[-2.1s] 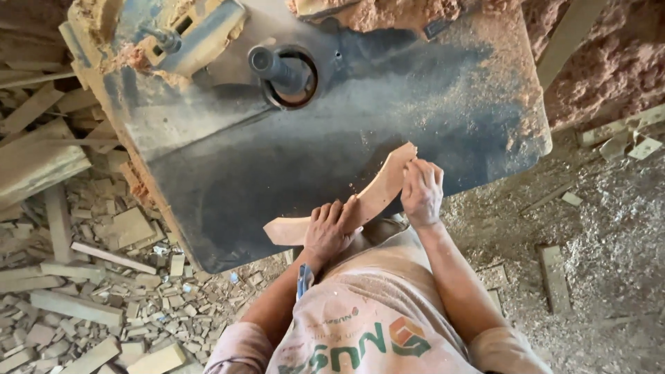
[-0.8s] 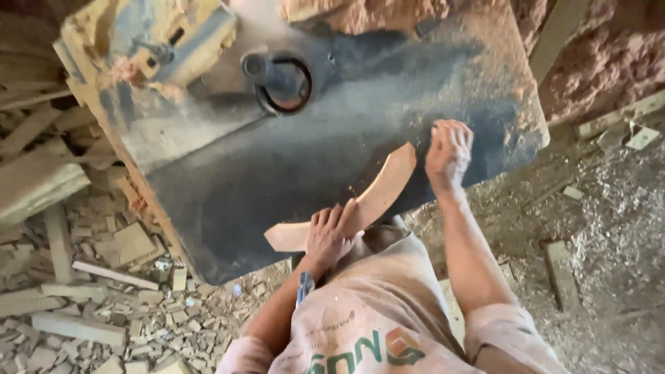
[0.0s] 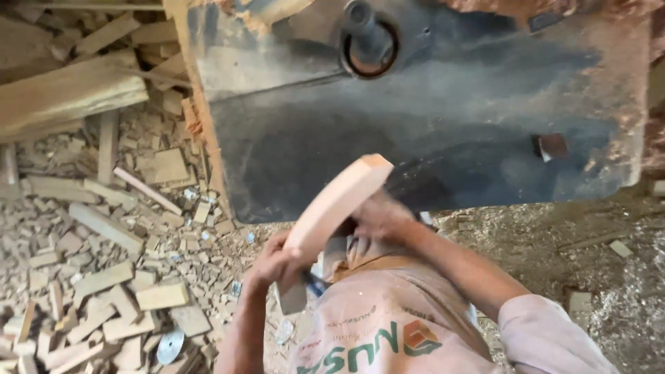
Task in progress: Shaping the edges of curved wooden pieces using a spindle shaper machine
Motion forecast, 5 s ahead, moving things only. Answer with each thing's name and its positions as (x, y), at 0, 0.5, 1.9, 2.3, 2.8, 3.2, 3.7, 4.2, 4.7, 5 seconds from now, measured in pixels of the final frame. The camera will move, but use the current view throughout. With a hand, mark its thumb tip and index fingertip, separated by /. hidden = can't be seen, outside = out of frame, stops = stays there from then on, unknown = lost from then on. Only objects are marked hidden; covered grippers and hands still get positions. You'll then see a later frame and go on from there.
curved wooden piece: (322, 216) (333, 186) (332, 156) (344, 148) (311, 114) (299, 101) (296, 96) (293, 94) (286, 96) (301, 98)
left hand: (309, 258)/(315, 238) (321, 189)/(328, 194) (291, 201)/(283, 201) (337, 173)/(313, 143) (308, 138)/(284, 116) (295, 128)/(271, 106) (291, 124)/(268, 103) (289, 125)/(266, 102) (283, 126)/(259, 103) (297, 130)/(273, 104)
right hand: (359, 224)/(359, 212) (397, 171)/(398, 159) (429, 163)/(435, 170) (421, 147)/(422, 157) (387, 102)/(390, 114) (369, 85)/(370, 100) (365, 80)/(366, 93) (358, 77)/(362, 92) (352, 78)/(356, 94) (371, 82)/(372, 97)

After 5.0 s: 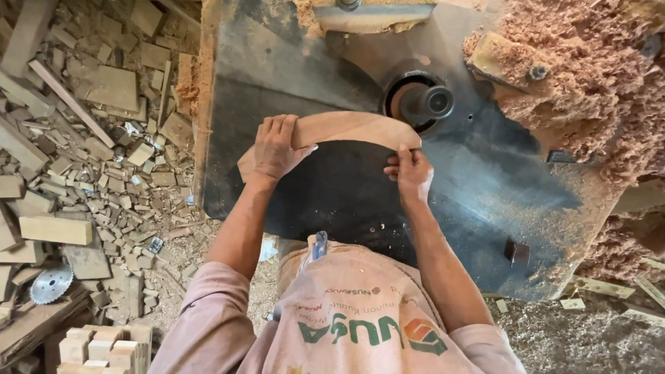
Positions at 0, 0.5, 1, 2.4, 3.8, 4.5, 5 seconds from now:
curved wooden piece: (327, 126) (324, 122) (320, 119) (322, 125) (317, 115) stops
left hand: (308, 151)/(296, 119) (304, 147)/(293, 116) (301, 143)/(288, 113) (303, 145)/(293, 116) (297, 136)/(287, 108) stops
right hand: (404, 146)/(397, 157) (398, 140)/(394, 152) (394, 135)/(390, 148) (399, 149)/(393, 159) (393, 136)/(389, 147) (398, 139)/(394, 151) (394, 136)/(390, 148)

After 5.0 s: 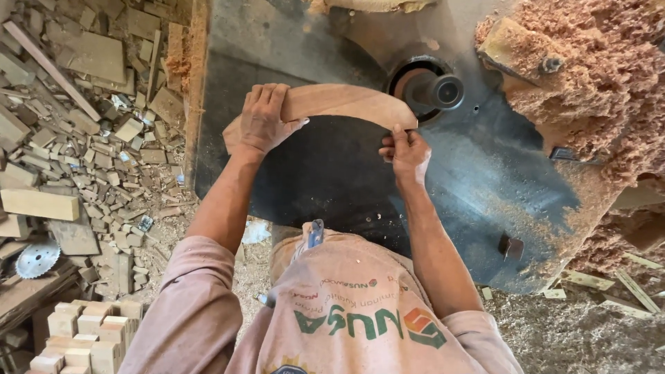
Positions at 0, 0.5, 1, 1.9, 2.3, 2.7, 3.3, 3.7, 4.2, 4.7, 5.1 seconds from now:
curved wooden piece: (318, 100) (314, 95) (320, 105) (323, 100) (321, 98) (319, 94) (316, 92) (314, 89) (302, 96) (317, 106) (319, 103)
left hand: (297, 124)/(288, 90) (293, 118)/(282, 86) (297, 125)/(287, 93) (301, 123)/(289, 91) (297, 122)/(287, 89) (295, 118)/(284, 87) (293, 115)/(280, 85) (290, 113)/(278, 82) (283, 117)/(269, 86) (300, 125)/(291, 93) (311, 119)/(290, 91)
right hand: (396, 125)/(391, 137) (393, 119)/(388, 132) (397, 130)/(390, 143) (399, 125)/(392, 139) (397, 122)/(390, 138) (394, 119)/(388, 135) (392, 115)/(385, 130) (391, 111)/(383, 127) (381, 123)/(373, 135) (398, 139)/(390, 147) (398, 134)/(390, 145)

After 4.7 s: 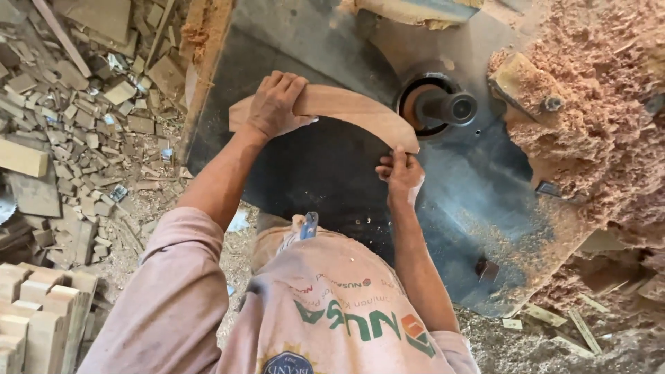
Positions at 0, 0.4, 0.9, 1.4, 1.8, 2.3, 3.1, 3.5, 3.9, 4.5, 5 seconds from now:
curved wooden piece: (328, 101) (331, 97) (333, 94) (332, 92) (330, 90) (328, 86) (326, 80) (323, 77) (319, 76) (335, 95) (336, 93)
left hand: (308, 117)/(306, 83) (320, 112)/(305, 81) (320, 112)/(305, 78) (320, 110)/(304, 76) (316, 106)/(303, 74) (312, 103)/(301, 71) (309, 96)/(297, 63) (307, 92)/(294, 60) (297, 94)/(289, 61) (309, 110)/(307, 75) (308, 109)/(308, 71)
right hand: (401, 147)/(391, 154) (403, 142)/(392, 151) (404, 138)/(393, 147) (403, 134)/(393, 145) (401, 132)/(393, 143) (400, 128)/(391, 140) (398, 121)/(388, 134) (396, 117)/(386, 130) (391, 117)/(383, 130) (402, 142)/(393, 149) (403, 136)/(394, 146)

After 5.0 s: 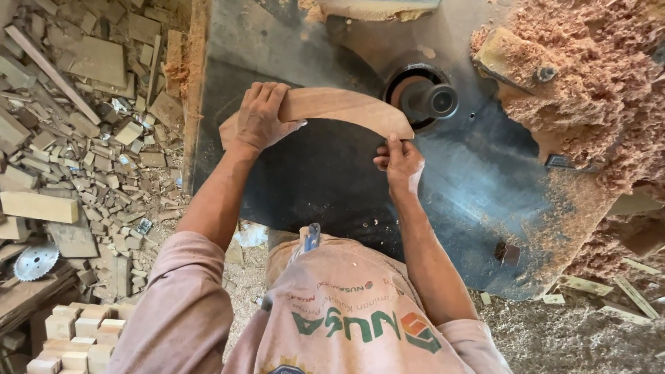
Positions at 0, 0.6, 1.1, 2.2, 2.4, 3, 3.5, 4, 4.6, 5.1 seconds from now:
curved wooden piece: (318, 103) (315, 100) (313, 97) (304, 85) (301, 90) (324, 205) (350, 240) (352, 236) (353, 239) (346, 233)
left hand: (295, 123)/(286, 87) (293, 121)/(285, 86) (291, 119)/(282, 84) (282, 107)/(269, 75) (273, 109)/(258, 81) (282, 198)/(269, 185) (338, 253)/(334, 234) (337, 247)/(334, 225) (344, 251)/(343, 224) (340, 243)/(349, 222)
right hand: (393, 134)/(386, 144) (392, 130)/(385, 140) (389, 127)/(383, 137) (380, 111)/(374, 127) (370, 119)/(365, 132) (384, 221)/(403, 192) (447, 242)/(455, 236) (438, 210)/(437, 207) (517, 257)/(531, 252) (429, 226)/(430, 223)

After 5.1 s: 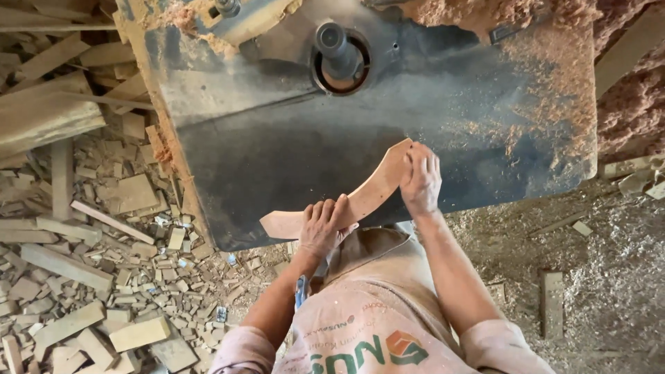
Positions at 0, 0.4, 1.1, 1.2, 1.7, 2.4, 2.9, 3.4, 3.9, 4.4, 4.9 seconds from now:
curved wooden piece: (350, 210) (352, 205) (340, 194) (343, 215) (306, 170) (289, 145) (287, 135) (272, 119) (265, 115) stops
left hand: (353, 223)/(344, 196) (352, 220)/(346, 192) (354, 214)/(359, 193) (337, 233)/(342, 207) (299, 185)/(283, 166) (294, 164)/(269, 139) (292, 154)/(262, 129) (278, 139)/(248, 117) (271, 132)/(241, 112) stops
right hand: (407, 155)/(409, 153) (410, 165)/(409, 155) (470, 124)/(472, 112) (491, 138)/(493, 126) (407, 182)/(417, 172) (364, 137)/(368, 146) (364, 120)/(365, 132) (347, 101)/(350, 114) (338, 96)/(341, 108) (335, 92)/(339, 105) (341, 96)/(344, 109)

